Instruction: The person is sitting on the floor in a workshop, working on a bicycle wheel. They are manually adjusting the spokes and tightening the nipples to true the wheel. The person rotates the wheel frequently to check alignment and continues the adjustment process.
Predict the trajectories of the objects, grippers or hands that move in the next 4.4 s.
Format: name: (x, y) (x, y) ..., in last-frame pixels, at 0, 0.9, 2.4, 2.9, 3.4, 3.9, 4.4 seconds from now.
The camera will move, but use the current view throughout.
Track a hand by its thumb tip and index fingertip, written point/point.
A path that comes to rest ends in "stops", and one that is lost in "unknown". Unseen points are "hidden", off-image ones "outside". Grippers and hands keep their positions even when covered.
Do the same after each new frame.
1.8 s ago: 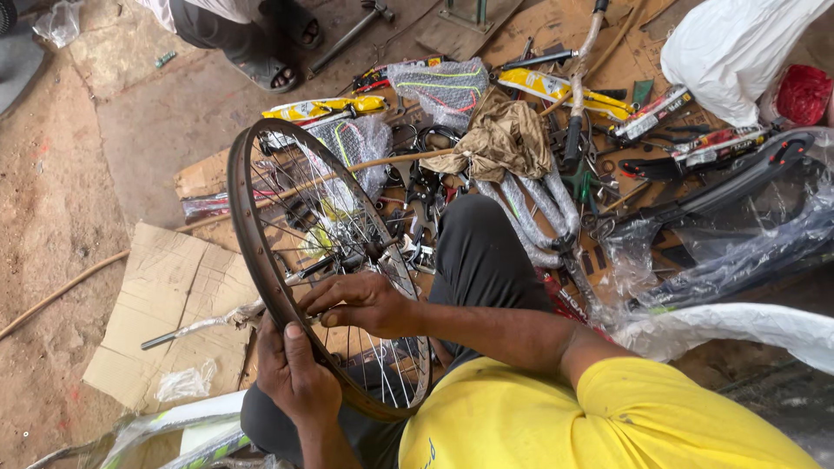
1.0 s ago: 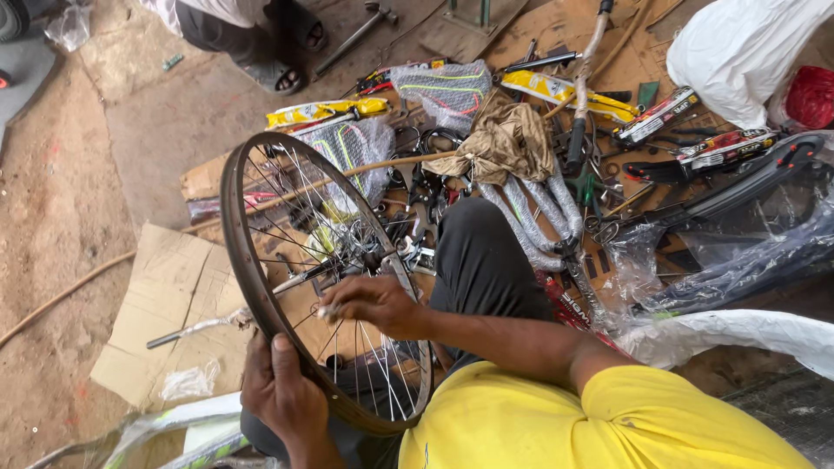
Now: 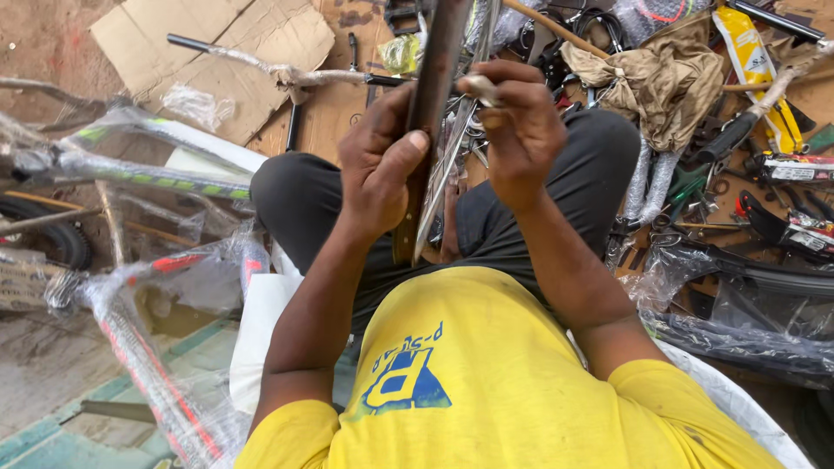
spoked bicycle wheel: (450, 85) (454, 86) (449, 112) (445, 114) (446, 118) (447, 117) (440, 113)
small metal spoke key: (478, 89) (487, 104) (419, 189) stops
left hand: (415, 132)/(422, 83) (454, 125)/(435, 61) (398, 182)/(399, 143) (400, 184)/(399, 145) (406, 184)/(406, 144) (399, 182)/(398, 143) (396, 180)/(395, 142)
right hand: (484, 116)/(483, 100) (495, 120)/(491, 107) (413, 205)/(402, 159) (396, 187)/(395, 164) (406, 199)/(395, 167) (412, 207)/(397, 159) (409, 201)/(395, 177)

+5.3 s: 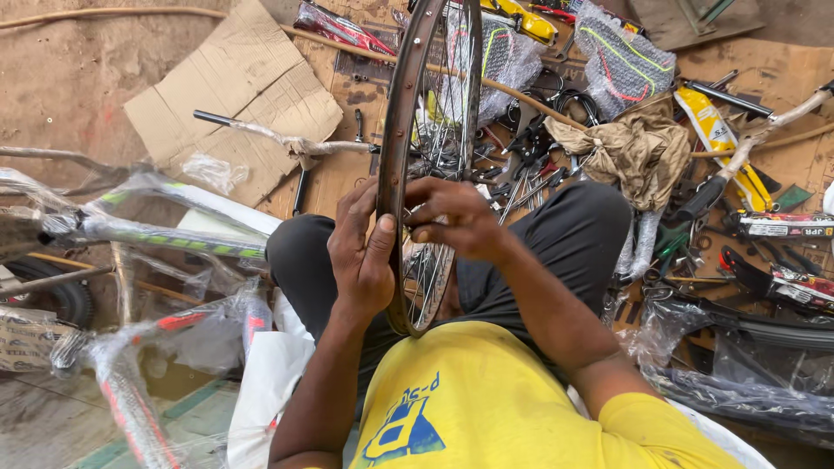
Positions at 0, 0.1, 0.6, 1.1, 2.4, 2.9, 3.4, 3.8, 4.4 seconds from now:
spoked bicycle wheel: (429, 154) (431, 152) (431, 158) (428, 156) (444, 159) (443, 159) (439, 153) (440, 156) (453, 144)
left hand: (389, 217)/(385, 184) (389, 218)/(385, 185) (390, 223)/(388, 190) (392, 220)/(372, 188) (496, 204)/(485, 136) (400, 223)/(399, 197) (399, 219)/(400, 190) (395, 217)/(394, 190) (422, 194)/(421, 162)
right hand: (413, 245)/(408, 223) (415, 241)/(403, 208) (403, 237)/(399, 220) (388, 227)/(385, 208) (403, 233)/(401, 204) (412, 233)/(399, 211) (415, 245)/(420, 209) (412, 246)/(398, 212) (442, 223)/(441, 199)

